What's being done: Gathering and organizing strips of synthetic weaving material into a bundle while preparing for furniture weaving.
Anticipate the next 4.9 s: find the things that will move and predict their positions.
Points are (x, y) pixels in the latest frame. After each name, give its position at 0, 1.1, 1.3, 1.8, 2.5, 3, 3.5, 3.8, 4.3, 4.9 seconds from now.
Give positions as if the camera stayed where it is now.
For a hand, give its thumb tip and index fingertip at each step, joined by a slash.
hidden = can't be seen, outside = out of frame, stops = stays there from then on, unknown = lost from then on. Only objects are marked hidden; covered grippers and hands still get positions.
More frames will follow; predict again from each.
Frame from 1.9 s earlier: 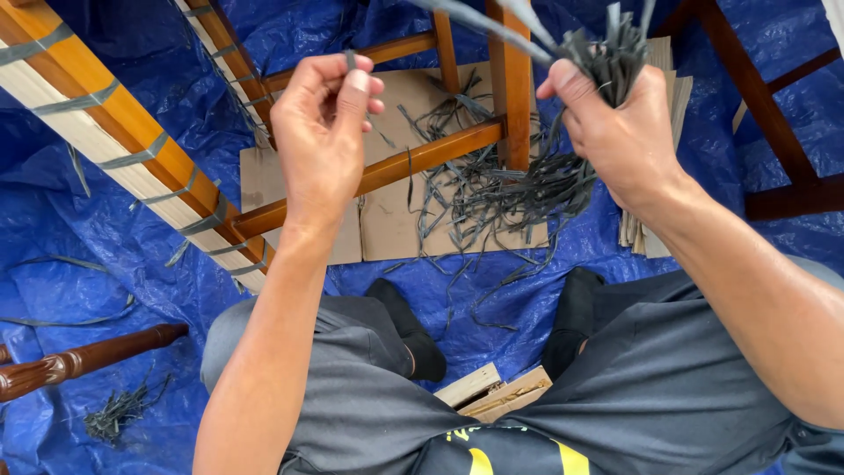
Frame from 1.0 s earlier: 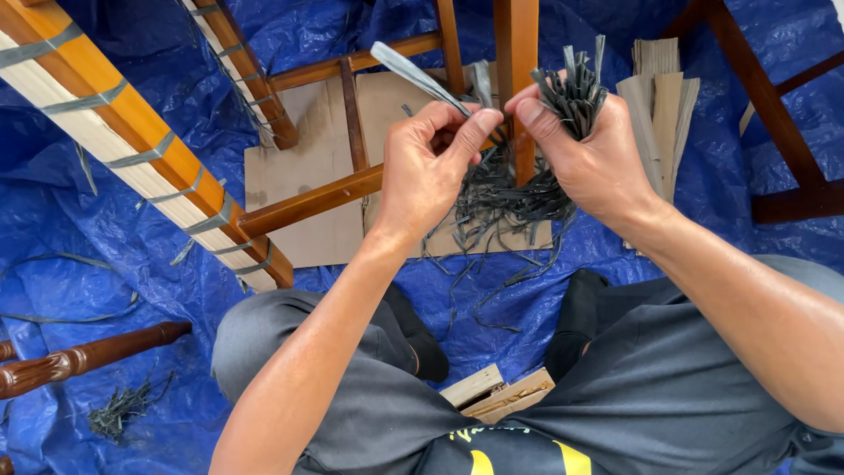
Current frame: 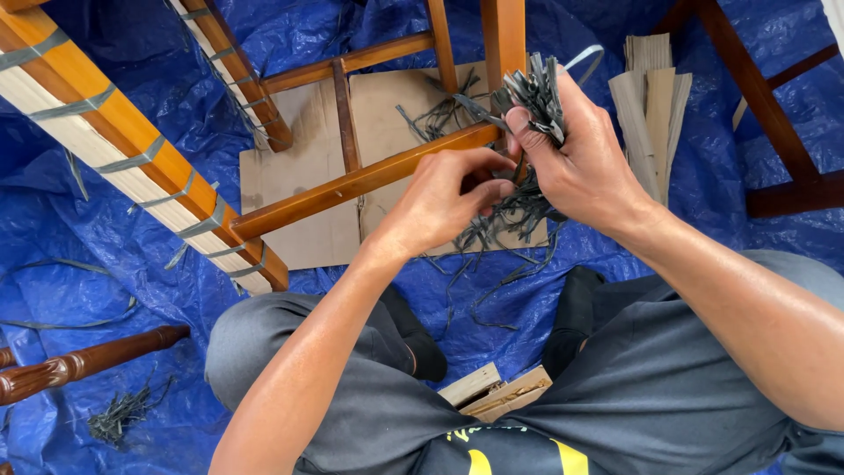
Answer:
bundle of gray plastic strips: (538, 119) (487, 192) (481, 194) (598, 87) (705, 71) (732, 95) (736, 108) (714, 112) (664, 111) (528, 160)
left hand: (508, 184)/(507, 185) (458, 102)/(484, 103) (460, 109)/(466, 84) (254, 45)/(252, 20) (635, 262)/(638, 257) (542, 292)/(546, 277) (523, 304)/(528, 275) (508, 273)/(508, 268) (493, 165)/(498, 158) (468, 152)/(458, 147)
right hand: (510, 117)/(516, 108) (497, 198)/(481, 178) (494, 197)/(493, 180) (567, 75)/(570, 78) (726, 72)/(700, 67) (820, 109)/(804, 94) (808, 95)/(791, 90) (769, 59)/(739, 85) (633, 60)/(617, 97) (493, 131)/(477, 142)

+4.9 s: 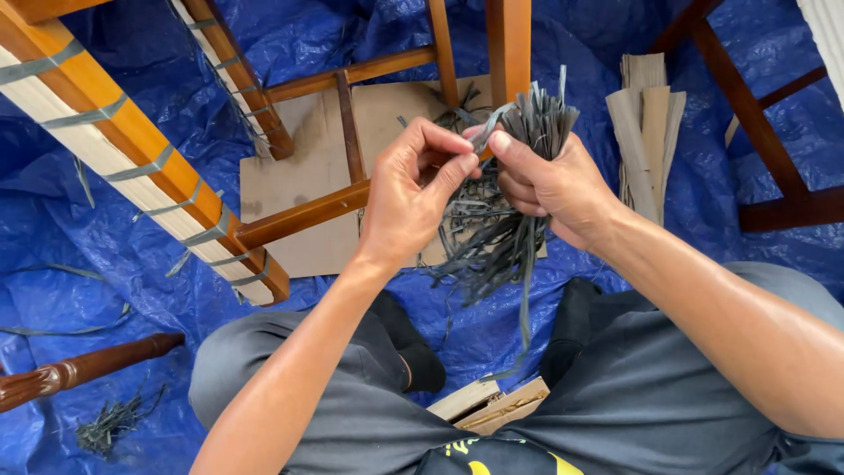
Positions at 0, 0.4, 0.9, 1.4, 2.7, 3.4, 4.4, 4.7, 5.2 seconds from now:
bundle of gray plastic strips: (530, 165) (530, 151) (558, 132) (565, 126) (559, 133) (558, 124) (531, 143) (550, 126) (545, 131)
left hand: (472, 156)/(462, 151) (480, 183)/(464, 176) (488, 222)/(490, 218) (413, 156)/(416, 150) (450, 115)/(463, 132) (496, 221)/(484, 224) (497, 194)/(494, 191) (500, 204)/(490, 192) (563, 214)/(515, 101)
right hand: (496, 137)/(480, 147) (501, 116)/(488, 132) (546, 75)/(528, 102) (548, 89)/(537, 124) (537, 109)/(524, 150) (555, 69)/(536, 92) (503, 108)/(493, 131) (533, 81)/(525, 120) (543, 84)/(530, 127)

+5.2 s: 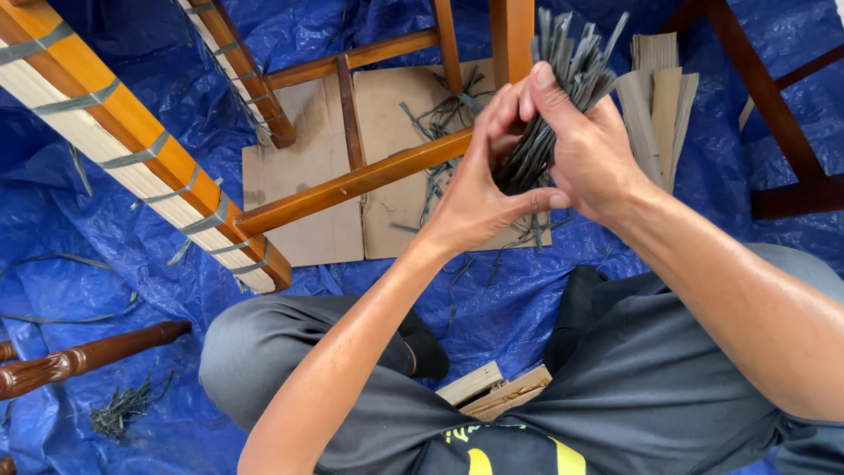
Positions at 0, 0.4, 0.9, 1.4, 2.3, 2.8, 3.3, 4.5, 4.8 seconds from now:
bundle of gray plastic strips: (547, 119) (564, 131) (327, 124) (255, 122) (326, 132) (320, 129) (329, 129) (480, 134) (483, 140)
left hand: (566, 204)/(516, 87) (540, 192)/(534, 201) (362, 72)/(375, 115) (291, 79)/(304, 118) (354, 92)/(366, 115) (347, 93)/(361, 117) (362, 95)/(375, 121) (498, 135)/(494, 133) (505, 136)/(501, 137)
right hand: (545, 68)/(532, 115) (621, 2)/(589, 49) (568, 152)/(574, 161) (501, 212)/(501, 210) (487, 234)/(490, 233) (479, 225)/(474, 214) (473, 221)/(471, 213) (494, 169)/(481, 166) (487, 189)/(480, 190)

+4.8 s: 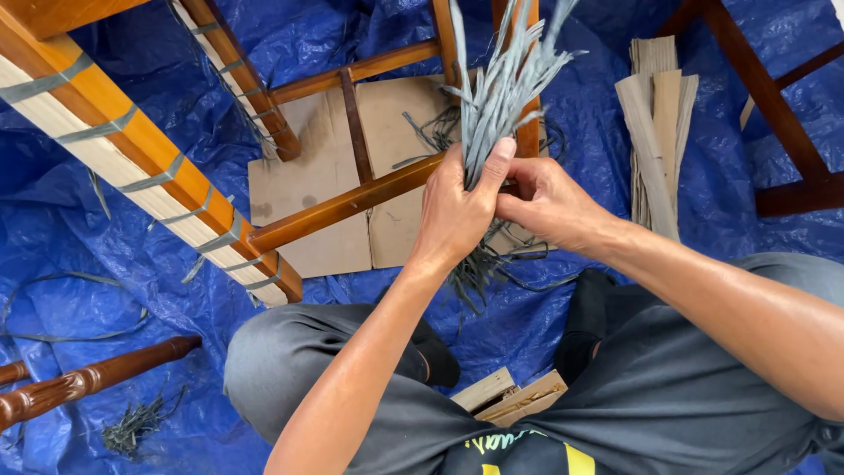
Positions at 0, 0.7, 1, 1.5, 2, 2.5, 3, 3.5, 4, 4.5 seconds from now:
bundle of gray plastic strips: (481, 148) (513, 143) (505, 146) (508, 151) (513, 147) (512, 144) (522, 141) (512, 149) (495, 141) (474, 138)
left hand: (504, 144)/(499, 144) (494, 176)/(484, 84) (532, 201)/(478, 81) (516, 217)/(501, 91) (516, 199)/(451, 93) (504, 187)/(493, 107) (493, 187)/(474, 107) (513, 196)/(493, 117) (508, 167)/(493, 115) (475, 155)/(469, 118)
right hand: (487, 196)/(480, 196) (490, 166)/(483, 178) (496, 155)/(479, 154) (476, 196)/(470, 182) (506, 144)/(492, 151) (508, 141)/(504, 153) (511, 126)/(497, 145) (502, 134)/(488, 146) (490, 132)/(489, 157) (494, 167)/(502, 184)

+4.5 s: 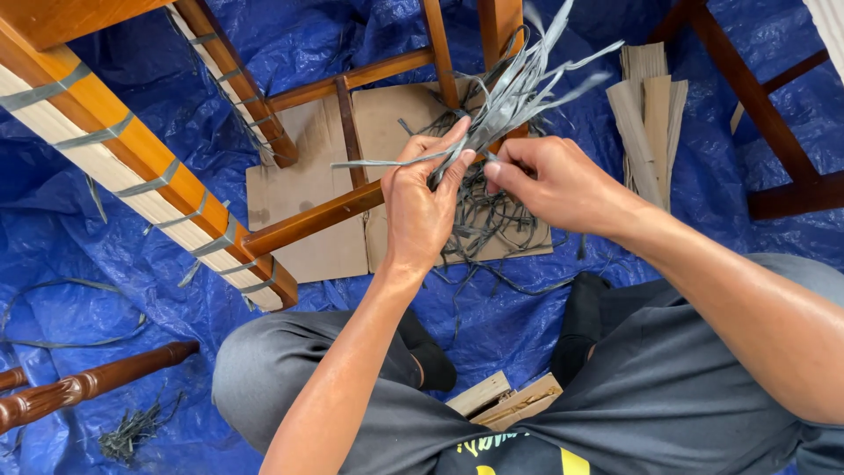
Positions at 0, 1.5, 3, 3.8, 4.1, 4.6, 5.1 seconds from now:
bundle of gray plastic strips: (472, 139) (457, 142) (458, 141) (466, 157) (466, 154) (465, 155) (471, 165)
single gray plastic strip: (491, 158) (506, 152) (460, 163) (475, 136) (483, 141) (483, 132) (478, 157)
left hand: (473, 155)/(467, 119) (462, 153)/(449, 142) (450, 151)/(448, 131) (469, 172)/(469, 161) (464, 169)/(464, 153) (462, 162)/(463, 143) (460, 163)/(463, 156)
right hand: (492, 168)/(500, 184) (519, 149)/(529, 141) (475, 173)/(471, 161) (475, 147)/(476, 145) (474, 155)/(471, 150) (484, 141)/(476, 152) (493, 169)/(487, 143)

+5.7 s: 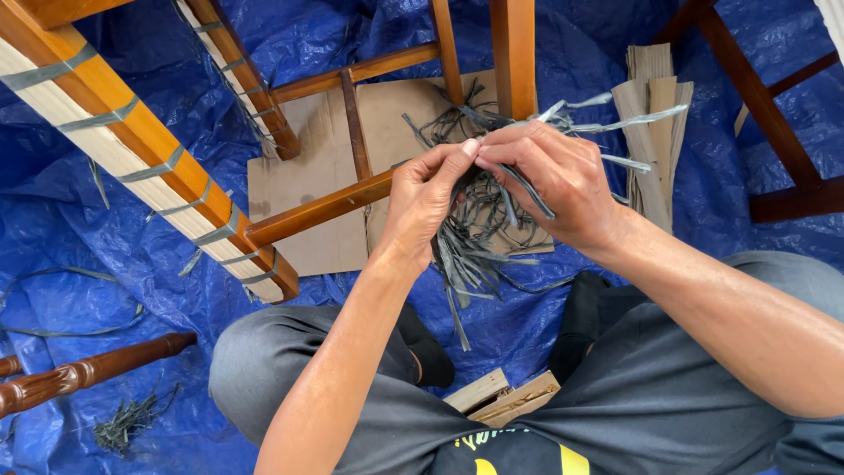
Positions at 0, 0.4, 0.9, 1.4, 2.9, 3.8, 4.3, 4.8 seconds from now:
bundle of gray plastic strips: (468, 172) (459, 141) (465, 149) (481, 161) (567, 83) (768, 19) outside outside
single gray plastic strip: (485, 158) (462, 146) (465, 150) (478, 161) hidden hidden hidden hidden
left hand: (469, 145)/(484, 159) (422, 134)/(432, 140) (407, 131)/(410, 136) (454, 148)/(444, 149) (459, 160)/(453, 150) (466, 167)/(462, 155) (472, 171)/(466, 157) (477, 190)/(474, 179)
right hand: (486, 166)/(491, 150) (491, 157)/(502, 152) (500, 147)/(505, 144) (504, 126)/(507, 135) (539, 106)/(538, 88) (780, 21)/outside unknown

